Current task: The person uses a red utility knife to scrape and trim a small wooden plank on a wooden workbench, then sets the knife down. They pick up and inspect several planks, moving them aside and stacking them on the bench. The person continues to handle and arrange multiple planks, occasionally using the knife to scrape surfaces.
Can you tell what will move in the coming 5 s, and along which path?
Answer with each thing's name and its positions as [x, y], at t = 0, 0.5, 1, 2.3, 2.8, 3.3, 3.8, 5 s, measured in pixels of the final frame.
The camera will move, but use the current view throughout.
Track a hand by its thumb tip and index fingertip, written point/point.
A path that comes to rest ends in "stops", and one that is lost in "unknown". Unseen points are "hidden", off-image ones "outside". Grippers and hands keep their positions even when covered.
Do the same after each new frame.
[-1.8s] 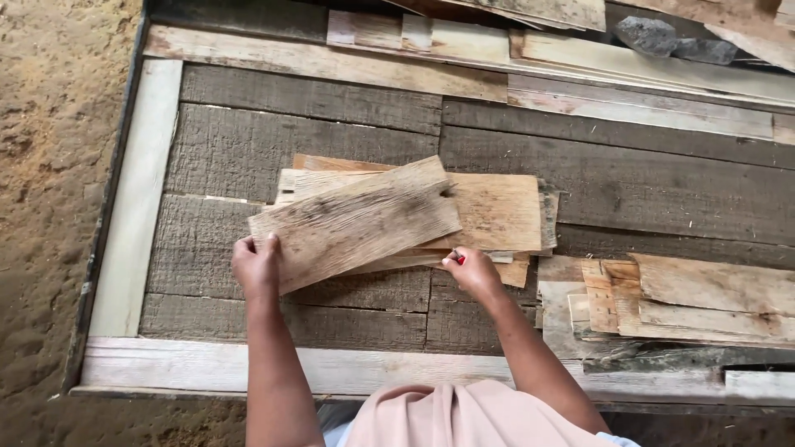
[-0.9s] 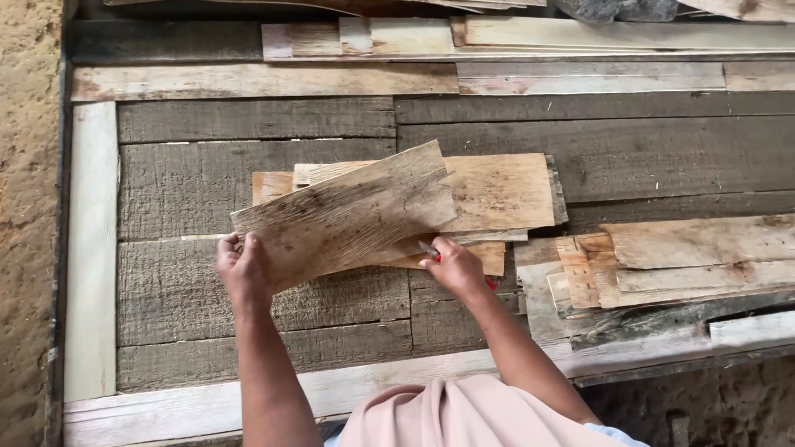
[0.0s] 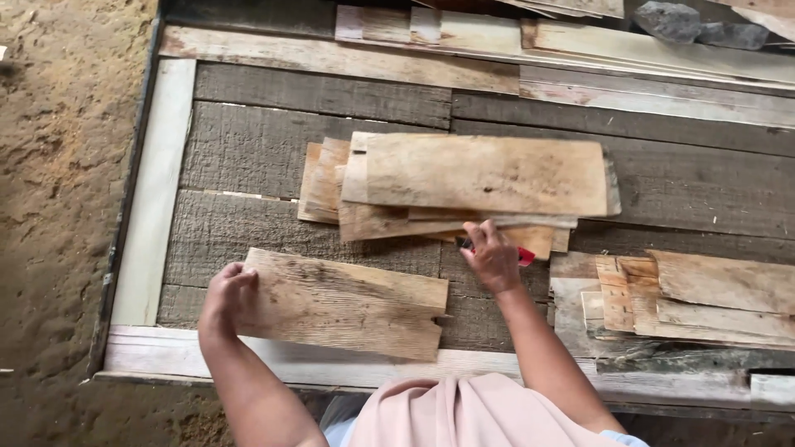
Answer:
notched brown veneer plank: [342, 305] [407, 274] stops
red utility knife: [496, 250] [488, 254] [489, 294] [634, 334] [772, 433] outside outside outside
stack of short veneer planks: [466, 186] [467, 163] [536, 159] stops
left hand: [256, 274]/[258, 268] [322, 198]/[309, 198] [388, 252]/[389, 238] [623, 350]/[614, 335] outside outside outside outside
right hand: [462, 252]/[464, 227] [459, 241]/[468, 220] [437, 289]/[453, 277] [646, 312]/[638, 300] [769, 419]/[760, 402] outside outside outside

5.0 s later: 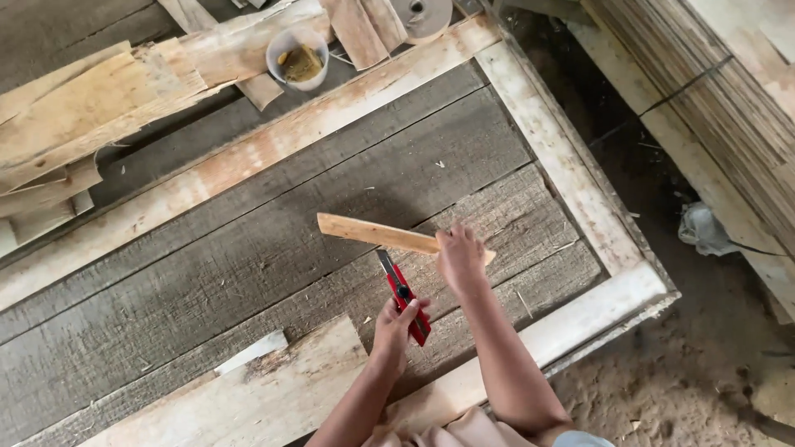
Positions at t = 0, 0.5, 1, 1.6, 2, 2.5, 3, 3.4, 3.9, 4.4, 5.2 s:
red utility knife: [405, 299] [255, 397] outside outside outside outside outside outside outside outside outside
small narrow orange-brown wood strip: [404, 240] [273, 316] outside outside outside outside outside stops
left hand: [413, 303]/[413, 298] [284, 386]/[279, 385] outside outside outside outside outside outside outside outside outside
right hand: [444, 255]/[438, 246] [284, 359]/[281, 332] outside outside outside outside outside outside outside outside outside

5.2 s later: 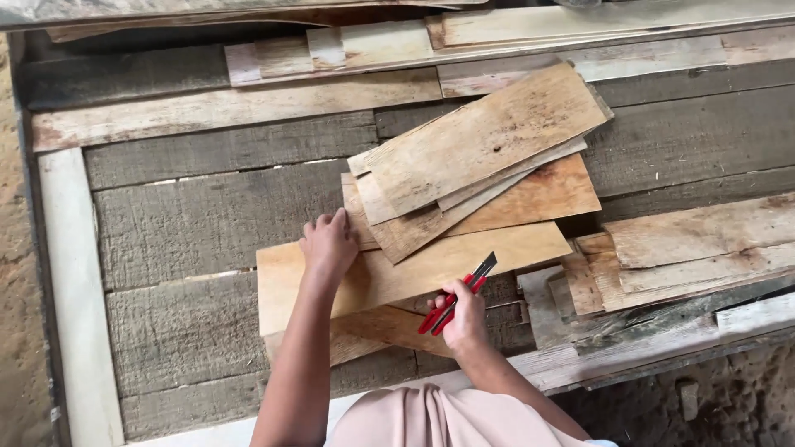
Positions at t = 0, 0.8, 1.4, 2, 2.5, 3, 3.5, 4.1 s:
red utility knife: [455, 296] [400, 344] [404, 303] stops
stack of short veneer planks: [478, 159] [477, 162] [477, 162] [478, 153] [492, 167] [495, 185] [488, 186] [470, 196]
long smooth light-tan veneer plank: [412, 276] [325, 243] [277, 243] stops
left hand: [355, 234]/[342, 213] [288, 302]/[312, 270] [325, 281]/[302, 244] [372, 224]/[360, 210] [394, 255]/[388, 232] [369, 240]/[357, 234] [385, 228]/[364, 215] [368, 223]/[346, 215]
right hand: [442, 285]/[450, 286] [393, 346]/[400, 325] [424, 265]/[430, 251] [476, 215]/[466, 220] [497, 214]/[479, 212] [492, 219]/[484, 219] [500, 223]/[492, 224] [520, 222]/[518, 228]

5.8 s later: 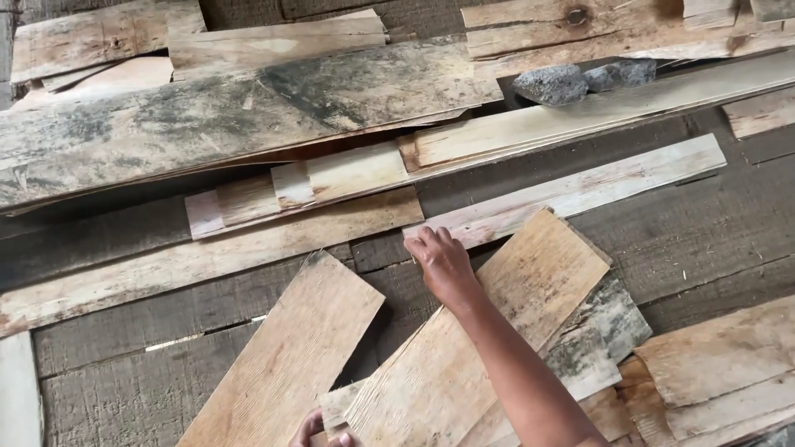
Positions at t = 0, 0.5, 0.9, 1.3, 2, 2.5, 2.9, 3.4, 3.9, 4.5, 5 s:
stack of short veneer planks: hidden hidden hidden [452, 337] [602, 360] [644, 321] stops
whitish pink-stained veneer strip: [568, 194] [577, 192] [577, 194] [577, 194] [577, 194] [577, 194] [595, 182] [588, 172] [579, 162] stops
right hand: [437, 260]/[408, 243] [432, 251]/[410, 243] [441, 429]/[426, 421] outside outside [526, 243]/[550, 221] [532, 210]/[558, 196] [515, 203]/[546, 186] [510, 204]/[533, 183] stops

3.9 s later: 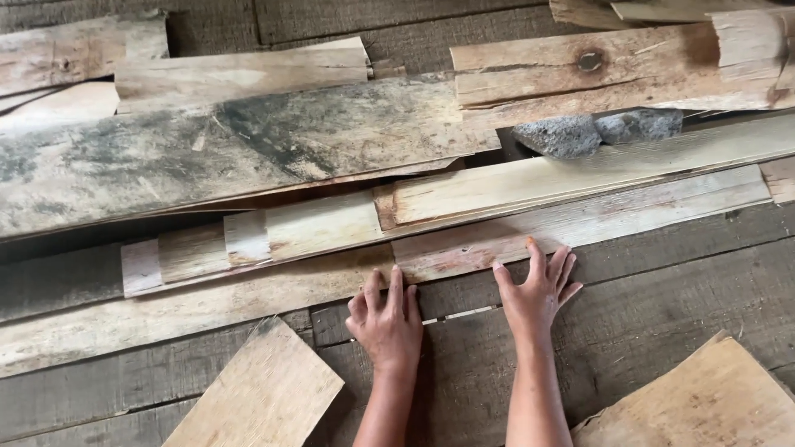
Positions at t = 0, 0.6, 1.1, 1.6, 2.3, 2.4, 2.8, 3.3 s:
long smooth light-tan veneer plank: [258, 391] [258, 391] [258, 391] [258, 391] [255, 405] [266, 395] [270, 402] [278, 370]
whitish pink-stained veneer strip: [583, 222] [584, 227] [585, 226] [546, 227] stops
left hand: [412, 290]/[397, 268] [391, 302]/[388, 290] [384, 302]/[383, 289] [394, 320]/[385, 302] outside outside outside outside
right hand: [498, 268]/[527, 243] [498, 271]/[529, 244] [497, 272]/[529, 245] [497, 274]/[538, 244] outside/[268, 443] outside/[265, 446] outside [372, 424]/[382, 426]

